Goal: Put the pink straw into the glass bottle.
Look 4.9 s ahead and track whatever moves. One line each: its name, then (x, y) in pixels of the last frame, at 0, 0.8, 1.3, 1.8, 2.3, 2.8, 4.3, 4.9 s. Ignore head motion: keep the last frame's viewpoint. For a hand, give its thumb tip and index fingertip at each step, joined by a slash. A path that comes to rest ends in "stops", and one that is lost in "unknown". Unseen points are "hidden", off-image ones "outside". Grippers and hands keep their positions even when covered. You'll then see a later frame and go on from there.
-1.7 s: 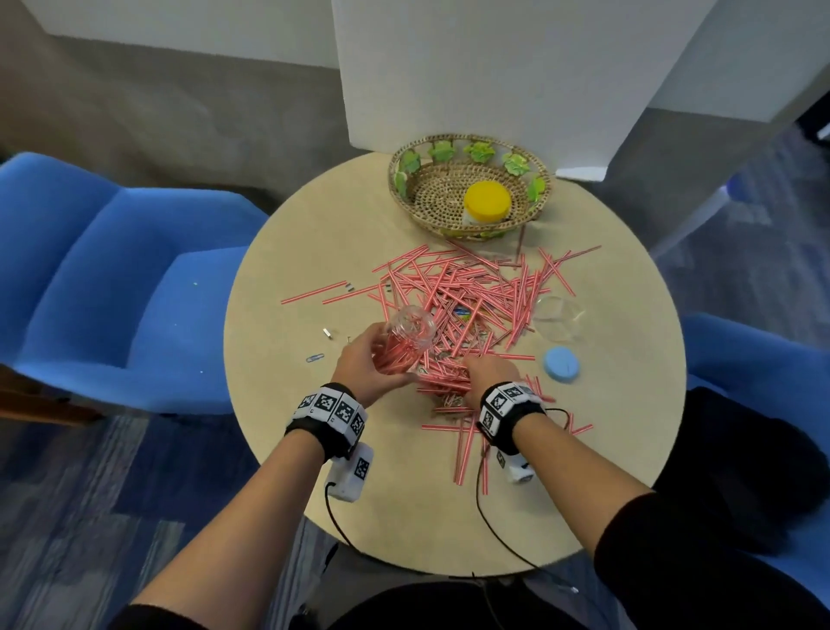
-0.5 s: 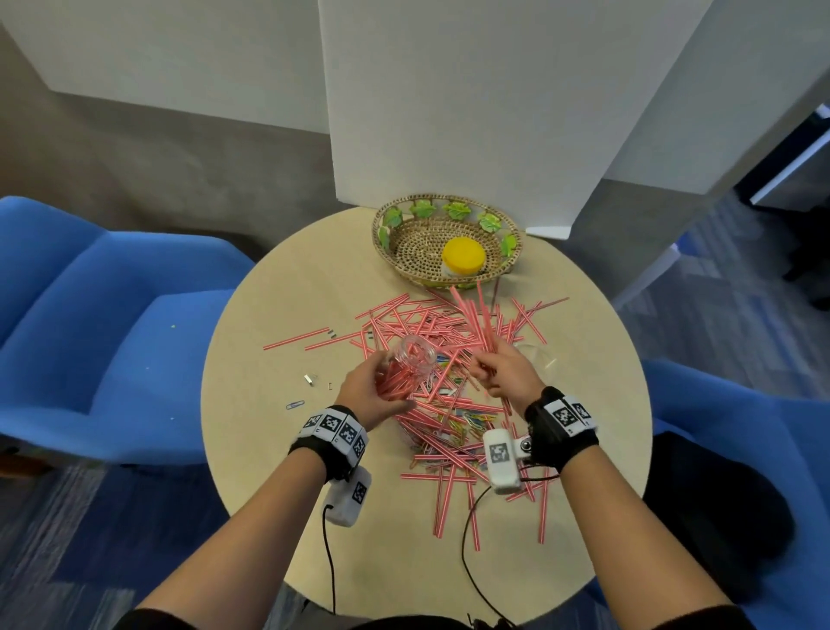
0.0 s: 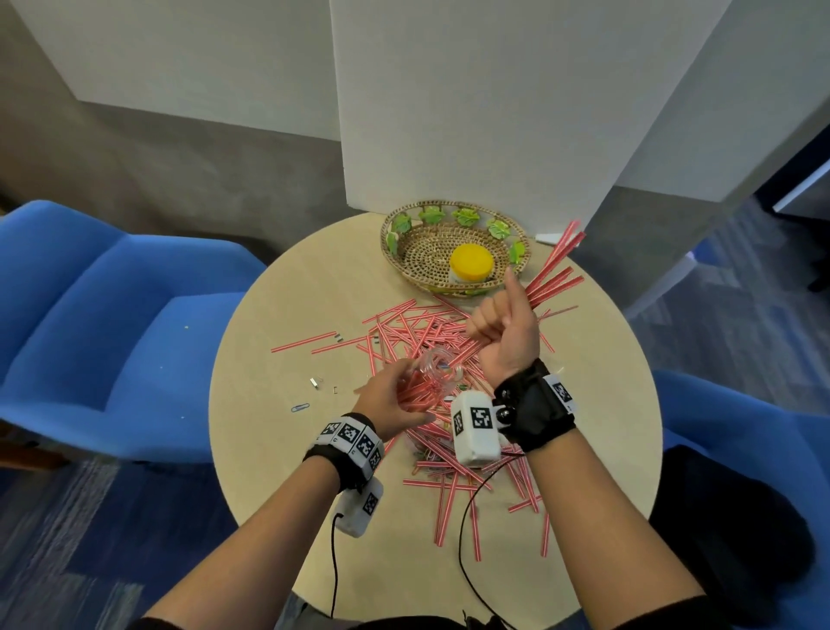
clear glass bottle: (428, 377) (430, 369) (432, 376) (449, 393) (404, 395) (400, 405) (431, 385) (426, 381)
bunch of pink straws: (519, 301) (442, 361) hidden hidden hidden hidden hidden hidden
bunch of pink straws: hidden hidden hidden (548, 495) (504, 445) (512, 445) (490, 334) (435, 375)
left hand: (435, 418)/(423, 375) (440, 410)/(425, 363) (446, 412)/(438, 366) (459, 434)/(443, 392) (425, 428)/(398, 391) (419, 441)/(395, 398) (448, 429)/(434, 380) (439, 419)/(420, 377)
right hand: (504, 276)/(510, 323) (460, 333)/(462, 338) (455, 368)/(446, 364) (525, 506)/(557, 511) (485, 442)/(510, 453) (502, 447)/(501, 443) (504, 298)/(483, 327) (458, 348)/(455, 340)

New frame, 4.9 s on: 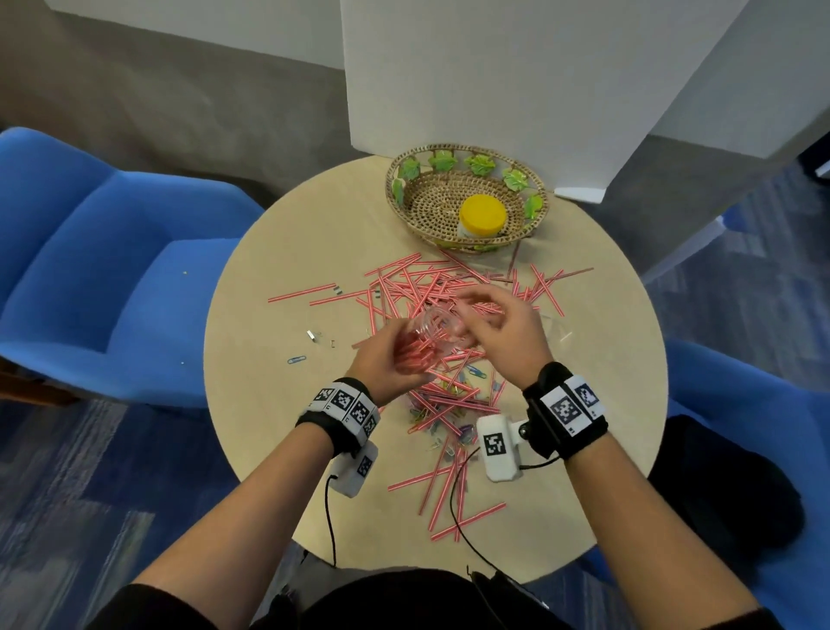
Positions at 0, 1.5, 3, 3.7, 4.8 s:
clear glass bottle: (427, 339) (387, 357) (435, 352) (433, 331) (362, 333)
bunch of pink straws: hidden (436, 400) (540, 266) (448, 318) hidden
left hand: (438, 379)/(421, 335) (408, 394)/(384, 351) (442, 397)/(430, 344) (444, 369)/(429, 326) (385, 365)/(356, 330)
right hand: (462, 307)/(460, 298) (438, 390)/(430, 390) (546, 229)/(526, 270) (462, 265)/(461, 290) (400, 458)/(413, 452)

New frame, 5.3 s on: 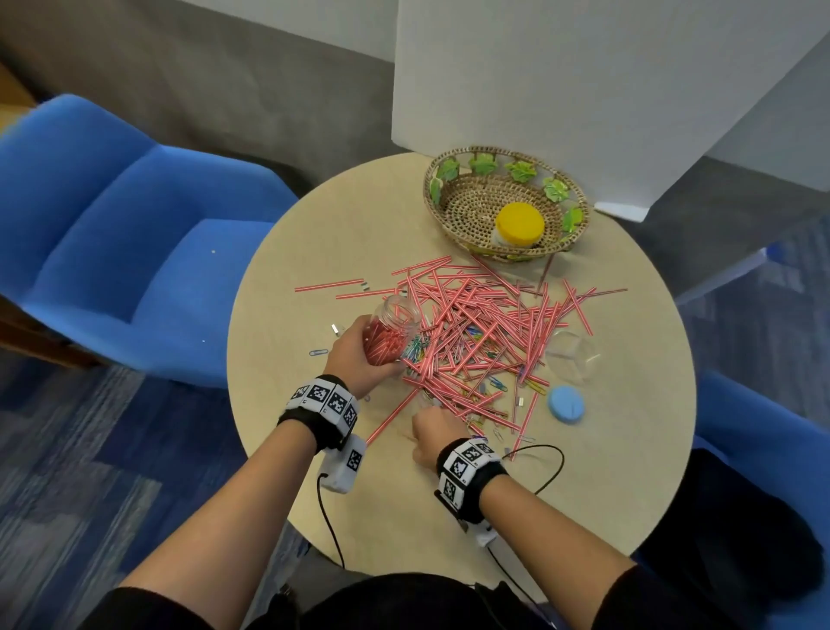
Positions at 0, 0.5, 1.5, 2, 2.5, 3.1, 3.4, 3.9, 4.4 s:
clear glass bottle: (389, 330) (386, 335) (379, 329) (327, 344) (327, 339) (406, 354) (452, 359) (483, 351) (464, 346)
bunch of pink straws: hidden hidden hidden (357, 446) (363, 432) (512, 256) (520, 291) (551, 338) (499, 331)
left hand: (408, 366)/(383, 326) (404, 370)/(381, 333) (397, 365)/(373, 326) (347, 377)/(322, 340) (344, 375)/(320, 338) (412, 394)/(398, 343) (464, 398)/(451, 345) (498, 391)/(478, 345) (476, 382)/(466, 337)
right hand: (421, 440)/(424, 441) (433, 386)/(437, 374) (443, 375)/(440, 377) (371, 436)/(366, 432) (378, 423)/(378, 424) (497, 243)/(493, 265) (496, 281)/(505, 310) (535, 328)/(542, 333) (489, 339)/(489, 329)

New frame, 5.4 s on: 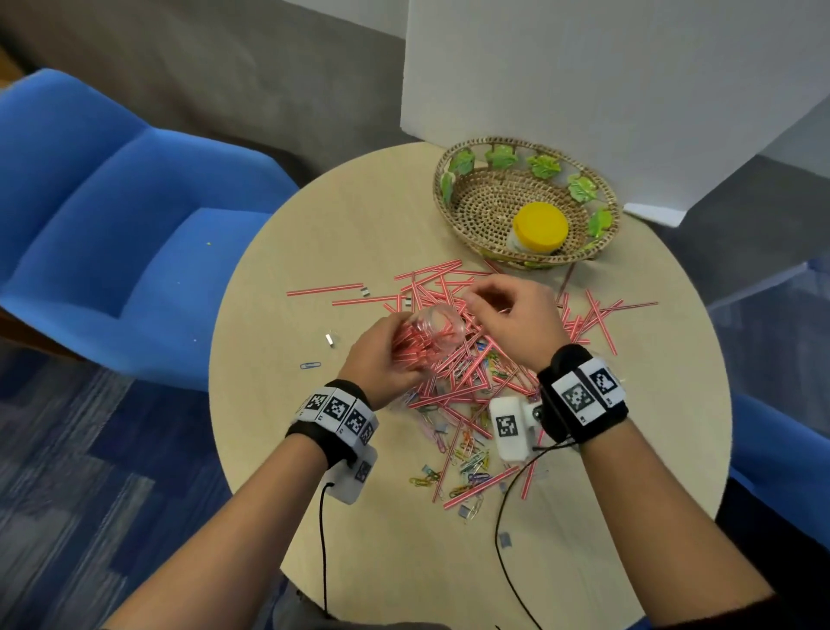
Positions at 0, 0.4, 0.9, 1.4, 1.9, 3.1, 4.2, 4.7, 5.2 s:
clear glass bottle: (427, 336) (375, 319) (377, 330) (394, 331) (453, 356) (471, 388) (461, 375) (462, 367) (473, 362)
bunch of pink straws: hidden hidden (464, 309) (512, 290) (608, 279) (609, 308) (533, 345) (505, 357) (501, 361)
left hand: (437, 377)/(418, 321) (399, 353)/(370, 312) (397, 365)/(373, 323) (412, 368)/(390, 326) (465, 400)/(448, 344) (495, 435)/(472, 377) (477, 418)/(453, 364) (480, 411)/(459, 354) (491, 409)/(467, 351)
right hand: (469, 295)/(465, 295) (471, 346)/(464, 283) (480, 317)/(475, 309) (507, 300)/(497, 302) (584, 257)/(589, 300) (572, 274)/(547, 333) (515, 330)/(512, 328) (549, 331)/(549, 323) (517, 340)/(516, 339)

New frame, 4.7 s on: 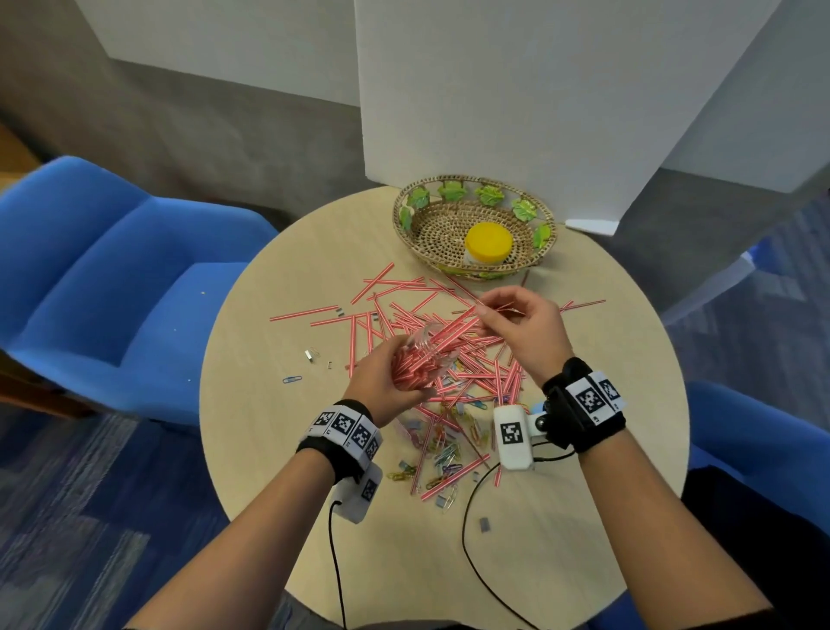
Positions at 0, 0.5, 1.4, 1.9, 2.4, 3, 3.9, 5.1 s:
clear glass bottle: (420, 357) (430, 353) (393, 324) (400, 324) (396, 329) (396, 329) (432, 351) (425, 351)
bunch of pink straws: hidden hidden hidden (518, 318) (499, 311) (510, 326) (564, 248) (488, 271)
left hand: (438, 394)/(417, 347) (448, 391)/(425, 345) (419, 351)/(387, 324) (424, 351)/(393, 322) (420, 358)/(392, 327) (416, 358)/(391, 324) (447, 389)/(424, 343) (447, 387)/(431, 347)
right hand: (480, 310)/(481, 303) (455, 321)/(453, 318) (553, 302)/(586, 289) (506, 318)/(527, 330) (478, 327)/(514, 311) (500, 325)/(509, 324) (613, 208)/(555, 215) (517, 234)/(470, 255)

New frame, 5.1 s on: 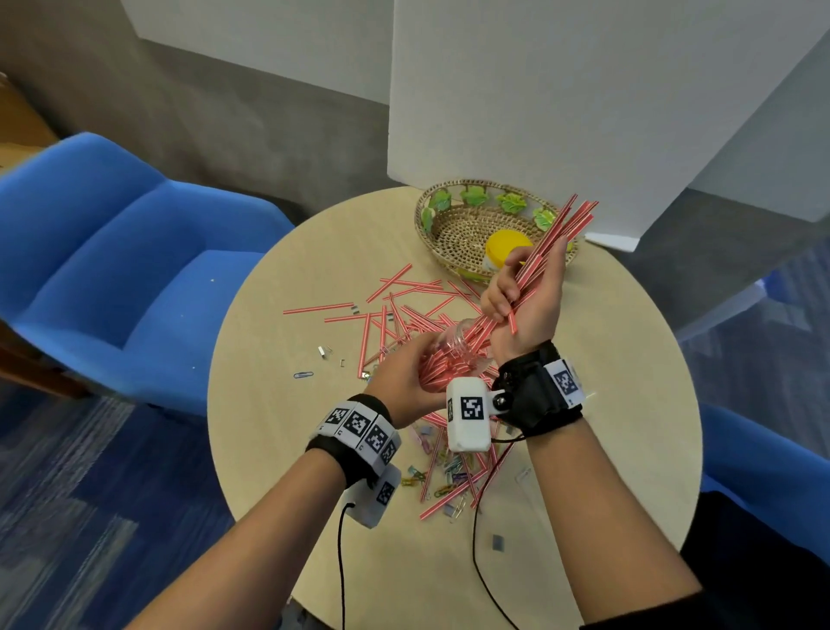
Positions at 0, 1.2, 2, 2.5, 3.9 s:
clear glass bottle: (449, 356) (445, 341) (440, 333) (337, 301) (340, 297)
bunch of pink straws: (525, 279) (482, 320) (446, 321) hidden hidden
left hand: (471, 394)/(454, 352) (468, 376)/(445, 336) (468, 362)/(445, 323) (366, 321)/(338, 302) (363, 319)/(340, 296)
right hand: (558, 243)/(508, 261) (496, 281)/(475, 290) (461, 308)/(449, 276) (493, 300)/(507, 298) (428, 336)/(432, 318)

